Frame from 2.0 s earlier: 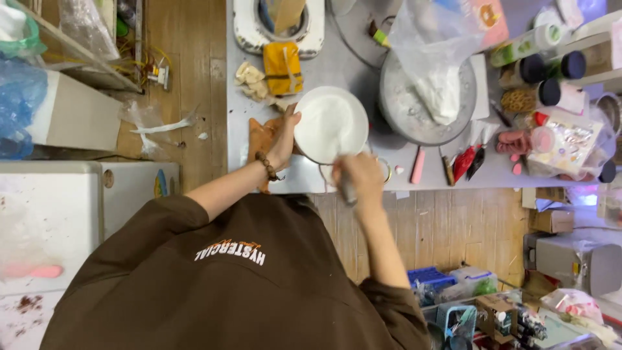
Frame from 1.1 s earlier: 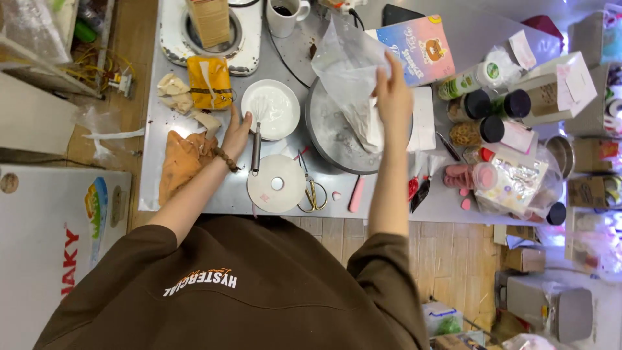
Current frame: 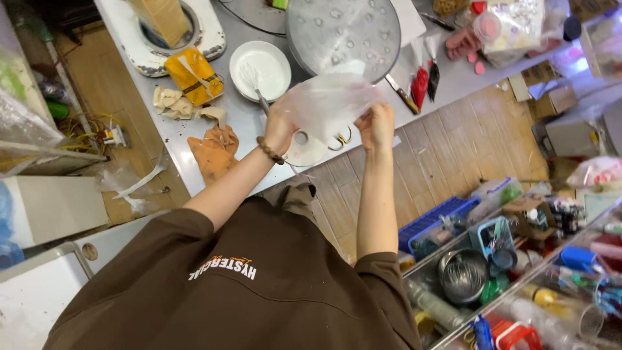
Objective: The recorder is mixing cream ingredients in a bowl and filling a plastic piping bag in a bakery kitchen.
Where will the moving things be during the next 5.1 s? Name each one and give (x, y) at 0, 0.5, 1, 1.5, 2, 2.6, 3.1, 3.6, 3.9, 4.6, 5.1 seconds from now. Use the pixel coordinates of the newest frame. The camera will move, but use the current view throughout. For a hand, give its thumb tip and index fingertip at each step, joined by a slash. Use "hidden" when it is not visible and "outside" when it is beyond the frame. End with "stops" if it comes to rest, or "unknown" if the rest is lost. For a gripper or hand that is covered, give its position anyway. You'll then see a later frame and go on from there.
white bowl: (259, 71) (259, 71) (259, 71) (259, 71) (259, 71) (259, 71) (259, 71) (259, 71) (259, 71) (243, 71) (253, 7)
metal whisk: (259, 93) (259, 93) (259, 93) (259, 93) (259, 93) (259, 93) (259, 93) (259, 93) (259, 93) (244, 87) (296, 45)
clear plastic piping bag with cream: (328, 102) (361, 172) (438, 220) (418, 192) (426, 177) (215, 168) (203, 157) (229, 158) (235, 141) (233, 150) (233, 150)
tall clear plastic cup with yellow base: (564, 309) (564, 309) (564, 309) (540, 272) (445, 191) (243, 166) (232, 167) (233, 170) (239, 152) (240, 157) (240, 157)
left hand: (296, 98)/(303, 84) (329, 132)/(337, 145) (413, 183)/(420, 201) (387, 169)/(397, 179) (359, 156)/(375, 162) (172, 154)/(203, 143) (171, 137)/(205, 138) (201, 155)/(211, 156) (203, 136)/(206, 132) (232, 89)/(241, 90) (221, 36)/(220, 9)
right hand: (367, 99)/(361, 87) (401, 181)/(388, 180) (526, 247)/(514, 239) (539, 269)/(540, 275) (432, 210)/(437, 207) (260, 161)/(257, 149) (272, 143)/(264, 132) (271, 153)/(267, 141) (279, 137)/(278, 135) (253, 107)/(247, 96) (311, 66)/(307, 48)

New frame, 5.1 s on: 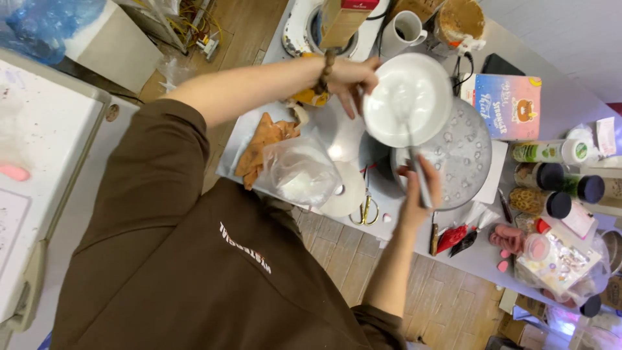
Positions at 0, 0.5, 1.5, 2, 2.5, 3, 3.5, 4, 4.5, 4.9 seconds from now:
white bowl: (407, 100) (349, 156) (339, 156) (339, 160) (343, 161) (339, 163) (340, 160) (334, 165) (344, 176) (348, 165)
metal whisk: (413, 151) (369, 191) (358, 213) (360, 216) (372, 220) (357, 225) (360, 216) (360, 225) (361, 205) (351, 217)
left hand: (367, 96)/(380, 76) (329, 139)/(350, 120) (318, 150)/(348, 119) (317, 155)/(350, 126) (321, 157)/(354, 126) (321, 165)/(354, 130) (324, 162)/(355, 125) (319, 165)/(350, 130) (309, 182)/(352, 161) (312, 174)/(353, 150)
right hand: (410, 173)/(418, 159) (379, 217)/(385, 200) (362, 230)/(369, 218) (364, 237)/(369, 224) (366, 237)/(374, 223) (356, 232)/(361, 222) (355, 232)/(362, 220) (357, 237)/(368, 225) (381, 221)/(372, 208) (374, 244)/(368, 231)

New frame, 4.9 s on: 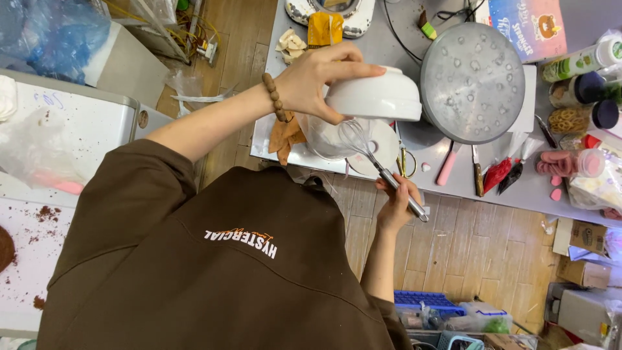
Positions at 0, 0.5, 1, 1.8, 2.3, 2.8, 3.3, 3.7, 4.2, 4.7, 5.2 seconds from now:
white bowl: (375, 95) (376, 90) (374, 93) (371, 87) (358, 71) (359, 79) (360, 76) (360, 77) (357, 55) (341, 45) (340, 45)
metal whisk: (380, 168) (418, 159) (406, 175) (402, 164) (411, 98) (422, 86) (425, 86) (425, 87) (496, 59) (407, 65) (398, 40)
left hand: (339, 117)/(378, 76) (352, 107)/(385, 62) (349, 104)/(379, 58) (345, 98)/(372, 51) (332, 40)/(342, 36) (339, 45)/(345, 53) (340, 44)/(345, 53) (341, 44)/(346, 51) (335, 21)/(339, 33) (318, 16)/(321, 16) (317, 16)/(320, 17)
right hand: (408, 189)/(399, 179) (430, 173)/(424, 159) (414, 174)/(408, 160) (409, 169)/(411, 158) (463, 118)/(446, 111) (463, 86)/(445, 87) (463, 89)/(445, 89) (464, 90)/(446, 91) (522, 68)/(504, 71) (381, 97)/(383, 84) (409, 127)/(412, 126)

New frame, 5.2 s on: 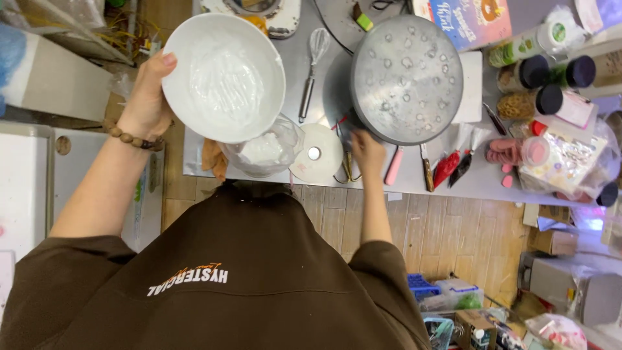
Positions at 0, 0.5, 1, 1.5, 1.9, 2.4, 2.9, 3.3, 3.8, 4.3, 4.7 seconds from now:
white bowl: (224, 78) (216, 75) (215, 85) (214, 76) (274, 105) (266, 125) (271, 121) (261, 97) (254, 97) (254, 86) (284, 100)
clear plastic scraper with red edge: (341, 124) (336, 118) (334, 82) (344, 197) (289, 103) (303, 116) (294, 142) (272, 149) (255, 176) (300, 193) (320, 91)
left hand: (168, 58)/(196, 44) (159, 59)/(186, 40) (150, 69)/(183, 52) (148, 54)/(182, 31) (254, 79)/(260, 50) (261, 137)/(261, 79) (261, 151)/(257, 96) (253, 129)/(243, 69) (245, 124)/(228, 63) (235, 95)/(225, 36) (247, 86)/(260, 49)
right hand: (353, 134)/(356, 131) (333, 113)/(345, 118) (333, 83)/(341, 82) (345, 187)/(343, 187) (328, 128)/(311, 106) (316, 115)/(311, 104) (297, 127)/(299, 127) (286, 149)/(288, 139) (259, 185)/(249, 175) (302, 186)/(298, 182) (324, 92)/(327, 92)

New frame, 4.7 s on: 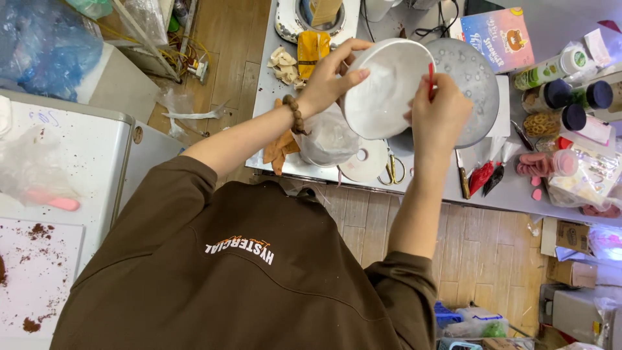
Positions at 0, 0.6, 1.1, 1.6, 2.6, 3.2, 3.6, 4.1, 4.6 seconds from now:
white bowl: (388, 88) (390, 98) (392, 95) (404, 87) (401, 91) (405, 82) (403, 79) (363, 58) (342, 60)
clear plastic scraper with red edge: (418, 83) (382, 83) (376, 109) (419, 70) (403, 89) (396, 115) (371, 121) (368, 116) (329, 157)
left hand: (366, 74)/(374, 52) (376, 79)/(385, 59) (372, 85)/(383, 55) (375, 80)/(387, 43) (381, 93)/(394, 46) (382, 114)/(395, 55) (384, 111)/(393, 53) (350, 61)/(343, 20) (325, 64)/(314, 27)
right hand: (423, 82)/(422, 84) (392, 71)/(393, 68) (391, 103)/(388, 101) (433, 71)/(433, 72) (421, 94)/(412, 90) (410, 96)/(412, 92) (382, 102)/(378, 104) (379, 121)/(375, 121) (337, 172)/(334, 157)

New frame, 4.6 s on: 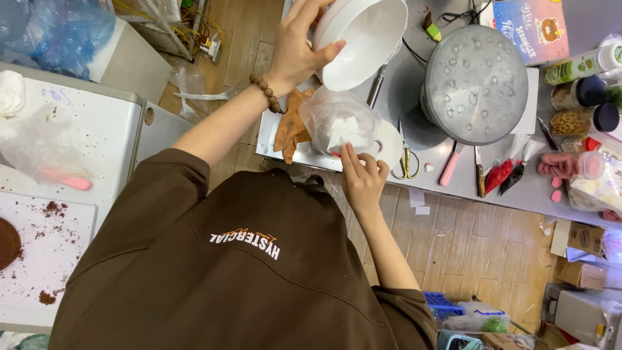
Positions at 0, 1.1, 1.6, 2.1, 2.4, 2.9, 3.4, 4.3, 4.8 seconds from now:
white bowl: (361, 41) (411, 62) (405, 67) (373, 32) (374, 28) (404, 66) (399, 80) (406, 62) (415, 89)
clear plastic scraper with red edge: (340, 146) (384, 106) (397, 97) (357, 148) (412, 173) (425, 68) (392, 67) (412, 95) (390, 133)
left hand: (342, 44)/(333, 1) (397, 88)/(407, 30) (392, 92)/(398, 35) (329, 13)/(342, 7) (321, 26)/(348, 20) (380, 66)/(377, 34) (381, 74)/(384, 38) (385, 96)/(402, 27) (387, 123)/(415, 56)
right hand: (348, 161)/(346, 146) (404, 91)/(403, 87) (401, 92)/(398, 88) (362, 160)/(360, 148) (419, 172)/(415, 166) (431, 70)/(434, 76) (401, 64)/(404, 67) (425, 95)/(427, 90) (404, 107)/(405, 107)

